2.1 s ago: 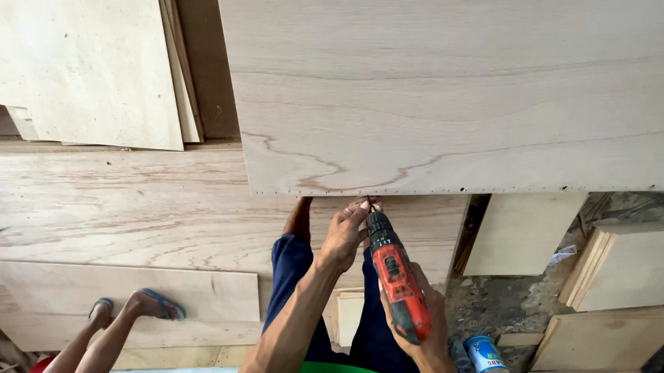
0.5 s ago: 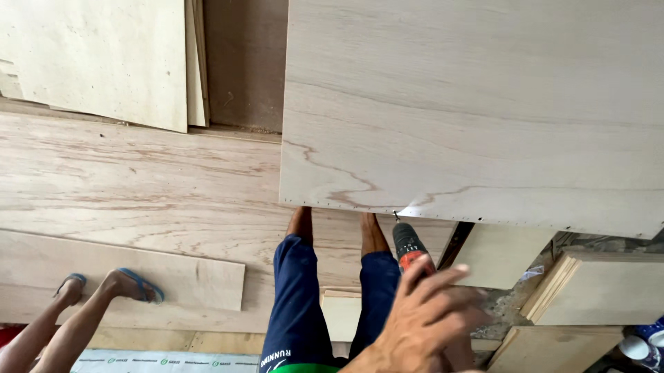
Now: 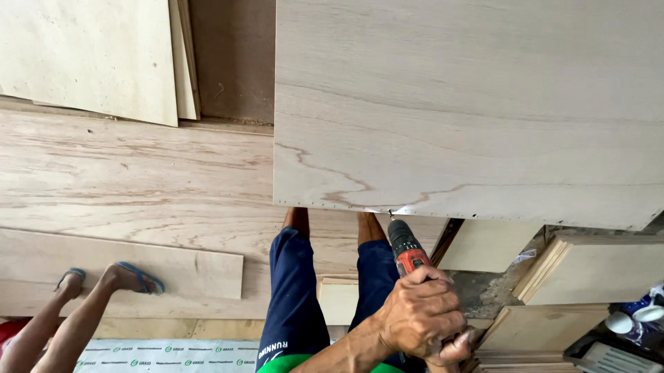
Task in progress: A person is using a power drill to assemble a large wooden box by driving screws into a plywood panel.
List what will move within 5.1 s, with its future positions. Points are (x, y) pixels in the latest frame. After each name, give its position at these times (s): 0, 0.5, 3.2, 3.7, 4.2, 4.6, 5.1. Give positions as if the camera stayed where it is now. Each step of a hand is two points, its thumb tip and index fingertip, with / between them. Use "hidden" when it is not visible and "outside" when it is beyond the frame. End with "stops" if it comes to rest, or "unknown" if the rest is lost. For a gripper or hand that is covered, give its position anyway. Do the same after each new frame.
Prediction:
red and black cordless drill: (415, 265) (411, 262) hidden (368, 316) (356, 316) (314, 296) (308, 287)
small black screw: hidden hidden (328, 257) (300, 271) (299, 258) (300, 211) (296, 206)
left hand: (473, 330)/(456, 326) (461, 320)/(445, 316) (327, 266)/(328, 265) (295, 273)/(299, 270) (303, 255)/(302, 259) (297, 219)/(309, 220) (293, 211)/(303, 216)

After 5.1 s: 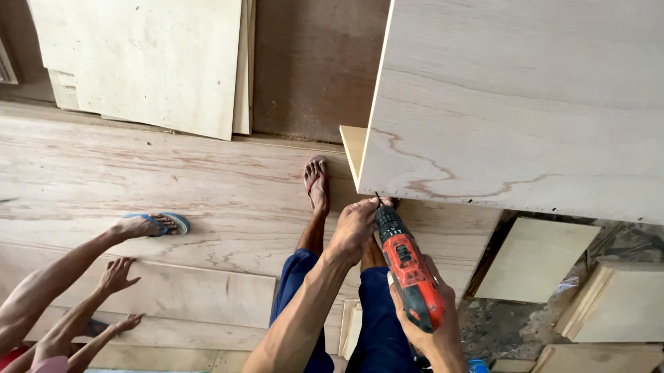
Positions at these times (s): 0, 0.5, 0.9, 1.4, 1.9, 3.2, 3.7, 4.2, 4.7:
red and black cordless drill: (408, 269) (409, 255) (412, 256) (404, 258) (400, 263) (392, 256) (445, 278) (471, 278) (462, 284)
left hand: (378, 198)/(388, 203) (382, 198)/(385, 198) (382, 199)/(386, 199) (371, 203)/(376, 205) (434, 277)/(426, 269) (421, 273)/(417, 267) (349, 245)/(345, 221) (362, 211)/(351, 184) (366, 220)/(339, 182)
right hand: (393, 278)/(403, 263) (398, 272)/(406, 260) (402, 271)/(405, 261) (404, 280)/(412, 248) (403, 273)/(398, 264) (401, 264)/(398, 246) (443, 300)/(450, 272) (459, 295)/(471, 285) (450, 296)/(464, 283)

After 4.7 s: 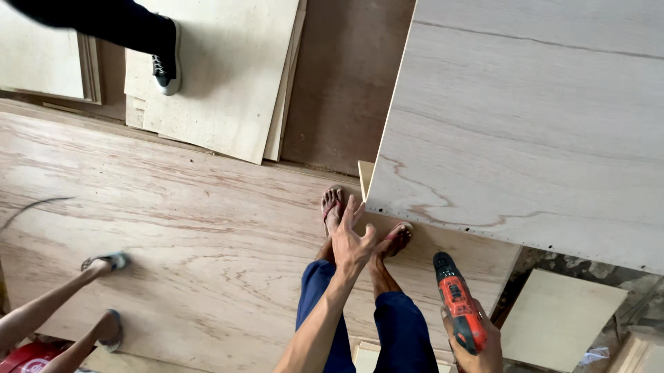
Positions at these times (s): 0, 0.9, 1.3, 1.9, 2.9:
red and black cordless drill: (458, 303) (454, 305) (462, 311) (476, 322) (500, 327)
left hand: (369, 228)/(349, 194) (377, 227)/(352, 196) (369, 222)/(354, 197) (358, 209)/(349, 187) (378, 248)/(375, 212)
right hand: (445, 312)/(460, 302) (438, 311)/(454, 302) (447, 320)/(455, 311) (458, 333)/(471, 328) (489, 335)/(504, 325)

